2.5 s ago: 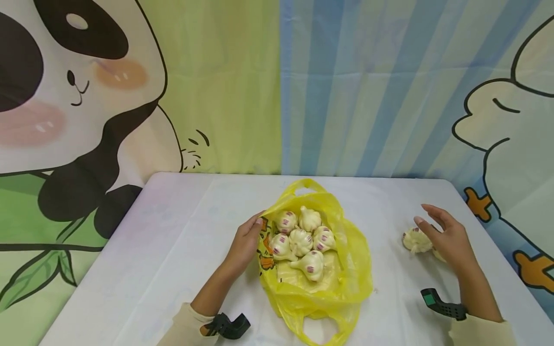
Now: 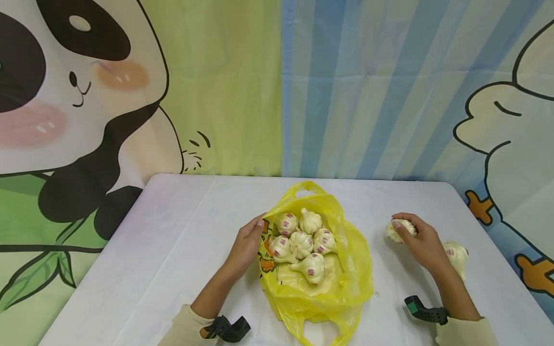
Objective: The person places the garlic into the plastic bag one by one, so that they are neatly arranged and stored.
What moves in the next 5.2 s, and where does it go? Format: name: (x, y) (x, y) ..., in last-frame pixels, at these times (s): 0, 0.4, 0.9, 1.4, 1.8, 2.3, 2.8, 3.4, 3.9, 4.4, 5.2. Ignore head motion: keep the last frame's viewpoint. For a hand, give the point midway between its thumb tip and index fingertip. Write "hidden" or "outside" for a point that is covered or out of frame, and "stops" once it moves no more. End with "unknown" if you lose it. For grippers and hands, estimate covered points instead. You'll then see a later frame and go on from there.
white garlic bulb: (399, 231) (392, 225) (379, 217) (365, 212) (344, 211) (319, 221) (310, 227) (308, 229) (306, 237) (309, 243) (312, 236)
right hand: (394, 220) (384, 217) (370, 208) (354, 206) (331, 209) (307, 221) (296, 225) (299, 230) (297, 240) (297, 242) (297, 236)

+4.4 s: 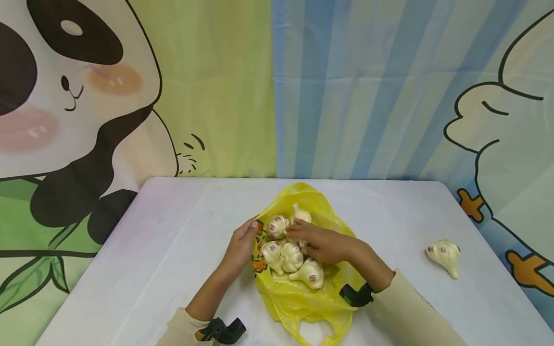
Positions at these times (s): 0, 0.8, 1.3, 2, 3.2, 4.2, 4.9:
right hand: (292, 242) (291, 236) (308, 232) (355, 225) (445, 227) (433, 247) (433, 245)

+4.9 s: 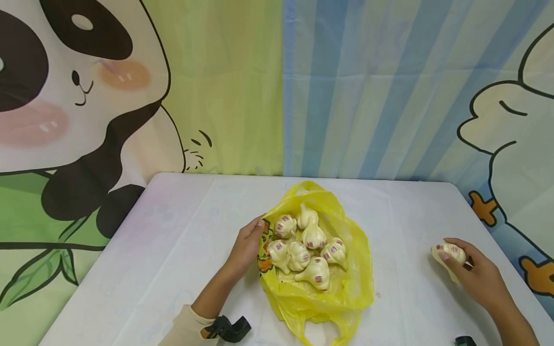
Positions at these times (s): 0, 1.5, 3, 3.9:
white garlic bulb with purple marks: (449, 257) (396, 233) (322, 229) (306, 218)
right hand: (443, 248) (388, 230) (315, 227) (298, 216)

